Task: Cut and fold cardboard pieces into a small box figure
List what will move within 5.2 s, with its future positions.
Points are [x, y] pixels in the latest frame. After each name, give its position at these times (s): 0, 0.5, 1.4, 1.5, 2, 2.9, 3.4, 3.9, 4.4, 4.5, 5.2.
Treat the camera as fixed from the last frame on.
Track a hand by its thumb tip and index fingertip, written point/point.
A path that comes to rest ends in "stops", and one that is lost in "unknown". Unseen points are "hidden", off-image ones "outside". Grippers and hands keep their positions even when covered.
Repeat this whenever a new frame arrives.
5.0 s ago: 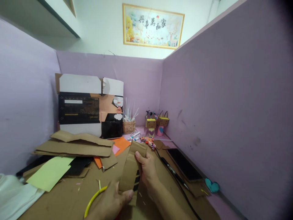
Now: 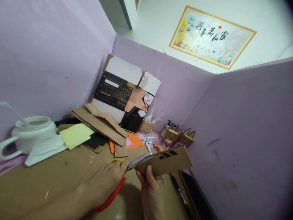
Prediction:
scissors with red and yellow handles: [123, 172] [123, 173] [109, 159] [109, 159] [111, 169] stops
brown cardboard strip with black marks: [165, 163] [162, 161] [157, 158] [155, 158] [124, 175] [130, 163] [134, 161] [132, 170] [131, 172] [131, 170] [135, 163]
left hand: [114, 175]/[128, 169] [113, 179]/[128, 168] [108, 157]/[108, 159] [108, 158]/[109, 158] [129, 159]/[126, 164] [118, 144]/[118, 141] [117, 148]/[119, 147] [122, 162]/[122, 162] [123, 163]/[122, 165] [123, 161]/[122, 162] [126, 160]/[128, 160]
right hand: [148, 165]/[152, 156] [148, 165]/[148, 157] [148, 162]/[150, 160] [146, 162]/[148, 159] [119, 185]/[113, 179] [133, 177]/[135, 184] [148, 167]/[146, 173] [149, 164]/[147, 164] [163, 159]/[153, 159] [173, 159]/[160, 160] [146, 162]/[139, 171]

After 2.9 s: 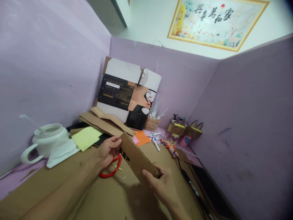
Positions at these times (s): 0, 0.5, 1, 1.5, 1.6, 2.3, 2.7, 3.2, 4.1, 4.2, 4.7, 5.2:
scissors with red and yellow handles: [112, 165] [112, 165] [112, 165] [112, 165] [112, 165] [112, 165] [112, 165] [112, 165] [112, 165] [112, 165] [112, 165] [116, 158]
brown cardboard strip with black marks: [138, 159] [142, 157] [140, 166] [140, 168] [139, 165] [143, 159] [143, 154] [147, 161] [139, 165] [139, 169] [140, 175] [149, 175]
left hand: [124, 142]/[125, 140] [125, 147]/[126, 146] [130, 159]/[131, 159] [131, 160]/[131, 161] [131, 158]/[130, 159] [134, 156]/[135, 156] [134, 154]/[134, 154] [136, 156]/[138, 157] [128, 144]/[134, 138] [132, 148]/[138, 143] [135, 151]/[143, 149] [111, 164]/[119, 154]
right hand: [142, 172]/[144, 178] [155, 162]/[154, 167] [156, 159]/[154, 159] [170, 153]/[160, 154] [180, 153]/[168, 155] [153, 157]/[147, 166] [151, 163]/[148, 174] [158, 163]/[155, 149] [150, 164]/[146, 156] [152, 160]/[141, 161] [143, 183]/[147, 164] [149, 175]/[150, 148]

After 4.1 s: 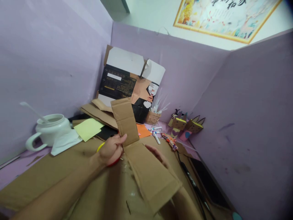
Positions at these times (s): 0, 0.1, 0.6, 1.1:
scissors with red and yellow handles: [104, 150] [104, 150] [104, 150] [118, 149]
brown cardboard strip with black marks: [140, 156] [140, 159] [141, 165] [149, 165]
left hand: [130, 135]/[136, 130] [133, 139]/[139, 135] [136, 142]/[144, 141] [113, 154]/[120, 145]
right hand: [151, 155]/[147, 147] [153, 151]/[142, 152] [144, 171]/[148, 155] [149, 165]/[151, 140]

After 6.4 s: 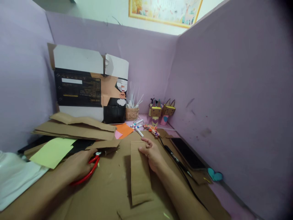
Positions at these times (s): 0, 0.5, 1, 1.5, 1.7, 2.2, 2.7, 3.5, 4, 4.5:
scissors with red and yellow handles: [91, 166] [83, 167] stops
brown cardboard strip with black marks: [140, 172] [137, 154] [153, 147] [139, 156] [137, 158] [129, 162] [118, 174] [120, 176] [127, 183] [122, 174]
left hand: [96, 159]/[98, 156] [117, 167]/[120, 165] outside/[159, 204] [129, 161]/[126, 159] [136, 166]/[134, 169] [116, 163]/[120, 161] [115, 163]/[116, 167] [117, 165]/[117, 170] [119, 168]/[118, 169] [108, 148]/[110, 150]
right hand: [139, 148]/[142, 139] [149, 140]/[152, 135] [163, 132]/[167, 132] [151, 141]/[156, 135] [151, 142]/[156, 139] [144, 144]/[143, 147] [135, 160]/[137, 149] [132, 158]/[130, 158] [136, 159]/[137, 162] [133, 175]/[132, 173]

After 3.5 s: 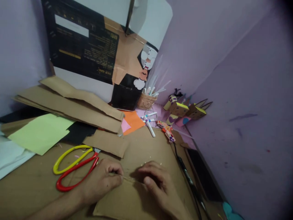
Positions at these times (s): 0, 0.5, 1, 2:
brown cardboard strip with black marks: [124, 200] [131, 208] [129, 207] [149, 174]
short plain cardboard piece: [107, 143] [107, 143] [107, 143] [130, 165]
left hand: [121, 179]/[121, 184] [124, 186]/[123, 186] [114, 159]/[115, 157] [114, 175]/[143, 183]
right hand: [145, 178]/[139, 174] [147, 175]/[148, 181] [147, 219]/[142, 201] [155, 179]/[146, 166]

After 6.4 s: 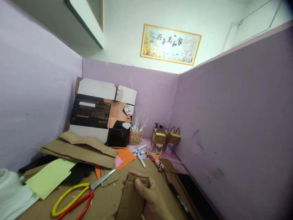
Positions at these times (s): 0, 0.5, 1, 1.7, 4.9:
brown cardboard strip with black marks: [132, 199] [133, 195] [123, 191] [121, 187] hidden
short plain cardboard piece: [130, 199] [132, 196] [123, 191] [121, 185] hidden
right hand: [137, 181]/[130, 174] [149, 168]/[145, 165] [136, 187]/[135, 182] [131, 189]/[129, 186] unknown

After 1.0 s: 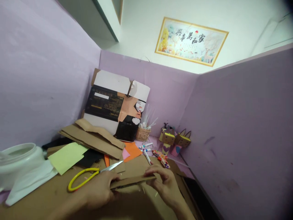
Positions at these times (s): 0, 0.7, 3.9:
short plain cardboard piece: [133, 182] [131, 176] hidden
right hand: [146, 180]/[145, 176] [141, 181]/[138, 178] unknown

